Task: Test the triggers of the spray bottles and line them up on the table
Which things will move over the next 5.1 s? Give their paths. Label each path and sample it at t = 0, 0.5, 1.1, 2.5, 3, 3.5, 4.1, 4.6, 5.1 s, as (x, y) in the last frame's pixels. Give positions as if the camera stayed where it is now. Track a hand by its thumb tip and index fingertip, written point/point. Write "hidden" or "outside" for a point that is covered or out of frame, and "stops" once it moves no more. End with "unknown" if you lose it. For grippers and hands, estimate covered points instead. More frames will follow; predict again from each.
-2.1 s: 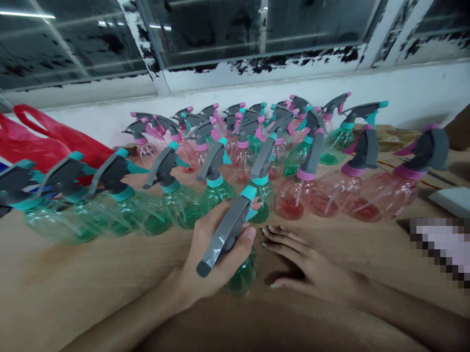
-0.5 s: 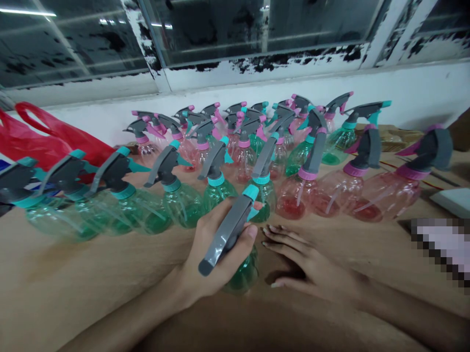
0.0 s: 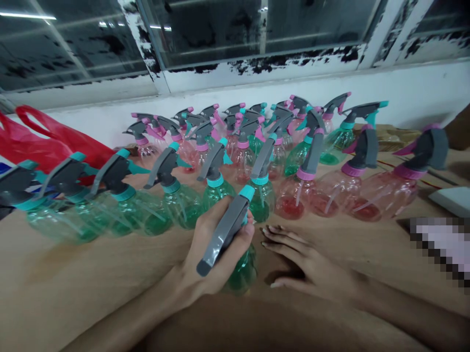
left hand: (251, 225)/(253, 224) (251, 228)/(254, 209) (250, 229)/(255, 210) (250, 230)/(255, 210) (249, 228)/(253, 213) (251, 231)/(254, 212) (251, 225)/(254, 227) (252, 231)/(255, 211) (252, 230)/(255, 212)

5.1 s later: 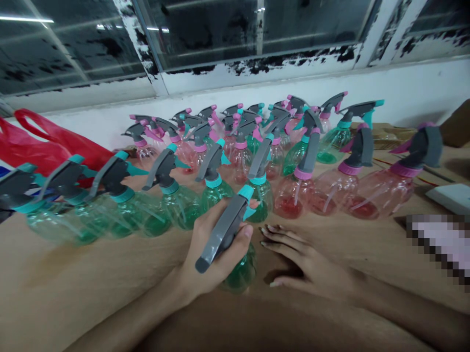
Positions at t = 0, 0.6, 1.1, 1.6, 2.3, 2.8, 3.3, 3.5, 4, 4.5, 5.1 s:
green spray bottle with grey and teal trigger: (234, 244) (234, 244) (234, 246) (234, 245) (159, 286) outside (4, 241) (15, 231) stops
green spray bottle with grey and teal trigger: (46, 216) (46, 216) (46, 216) (46, 216) (46, 216) (46, 216) (46, 216) (46, 216) (53, 233) (81, 318) (236, 281)
left hand: (250, 230)/(253, 212) (251, 227)/(254, 209) (251, 227)/(250, 211) (251, 231)/(251, 208) (156, 314)/(148, 274) outside unknown
right hand: (277, 287)/(262, 242) (278, 286)/(262, 243) (277, 285)/(262, 244) (276, 287)/(262, 243) (259, 278)/(252, 244) (131, 324)/(143, 282) (142, 336)/(152, 301) (145, 334)/(155, 298) (142, 349)/(148, 310) outside/(144, 268) (245, 326)/(235, 245)

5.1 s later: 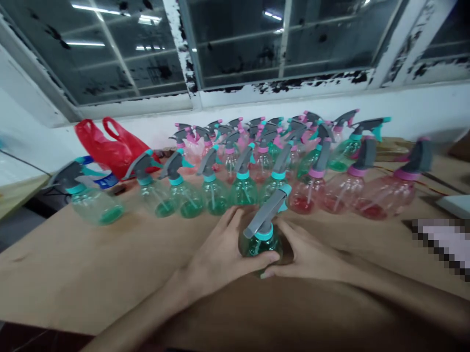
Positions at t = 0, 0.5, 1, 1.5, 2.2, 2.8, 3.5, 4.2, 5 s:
green spray bottle with grey and teal trigger: (263, 240) (289, 228) (272, 219) (269, 216) stops
left hand: (275, 256)/(264, 215) (321, 220)/(315, 194) (288, 209)/(291, 196) (284, 202)/(287, 202) (283, 206)/(286, 193) (283, 207)/(286, 195) (282, 206)/(286, 194) (277, 210)/(286, 206) (278, 206)/(284, 193)
right hand: (267, 275)/(259, 221) (286, 273)/(272, 216) (293, 272)/(282, 223) (297, 267)/(284, 227) (298, 262)/(285, 229) stops

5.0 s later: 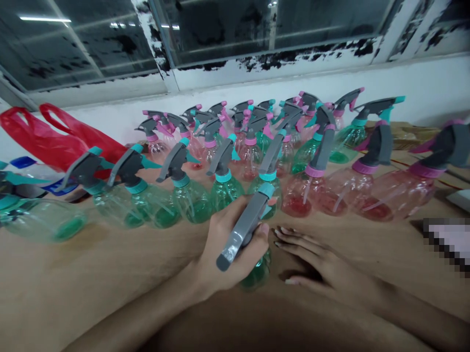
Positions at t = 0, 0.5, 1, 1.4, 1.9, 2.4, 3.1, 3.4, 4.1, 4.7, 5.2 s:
left hand: (265, 226)/(273, 207) (265, 226)/(272, 207) (266, 226)/(273, 208) (265, 226)/(273, 207) (264, 227)/(273, 214) (266, 226)/(275, 207) (266, 224)/(271, 207) (266, 225)/(271, 206) (266, 224)/(271, 207) (267, 223)/(269, 225) (265, 220)/(272, 201)

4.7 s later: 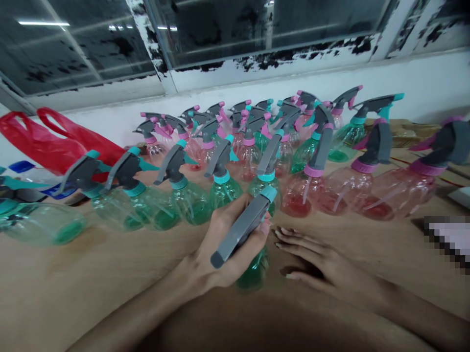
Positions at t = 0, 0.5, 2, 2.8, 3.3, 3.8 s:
left hand: (265, 225)/(267, 227) (263, 221)/(270, 202) (264, 223)/(271, 201) (264, 223)/(269, 203) (257, 226)/(266, 223) (264, 225)/(260, 203)

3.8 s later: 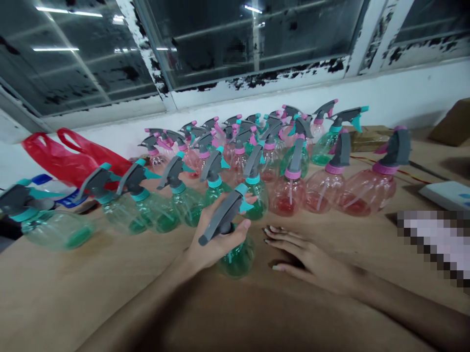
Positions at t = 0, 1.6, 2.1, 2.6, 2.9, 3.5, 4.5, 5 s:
green spray bottle with grey and teal trigger: (231, 236) (56, 267) (85, 234) (92, 226) (91, 224) (81, 218) stops
green spray bottle with grey and teal trigger: (116, 207) (116, 207) (116, 207) (123, 216) (124, 217) (99, 251) (209, 260) (228, 239)
left hand: (248, 221)/(245, 202) (70, 261)/(57, 259) (92, 230)/(78, 226) (96, 221)/(80, 216) (95, 220)/(80, 215) (62, 262)/(58, 246) (222, 245)/(235, 218) (242, 228)/(258, 205)
right hand: (278, 269)/(266, 241) (104, 256)/(117, 229) (106, 232)/(123, 201) (114, 228)/(127, 204) (120, 227)/(128, 206) (103, 266)/(111, 234) (237, 289)/(237, 242) (285, 270)/(273, 241)

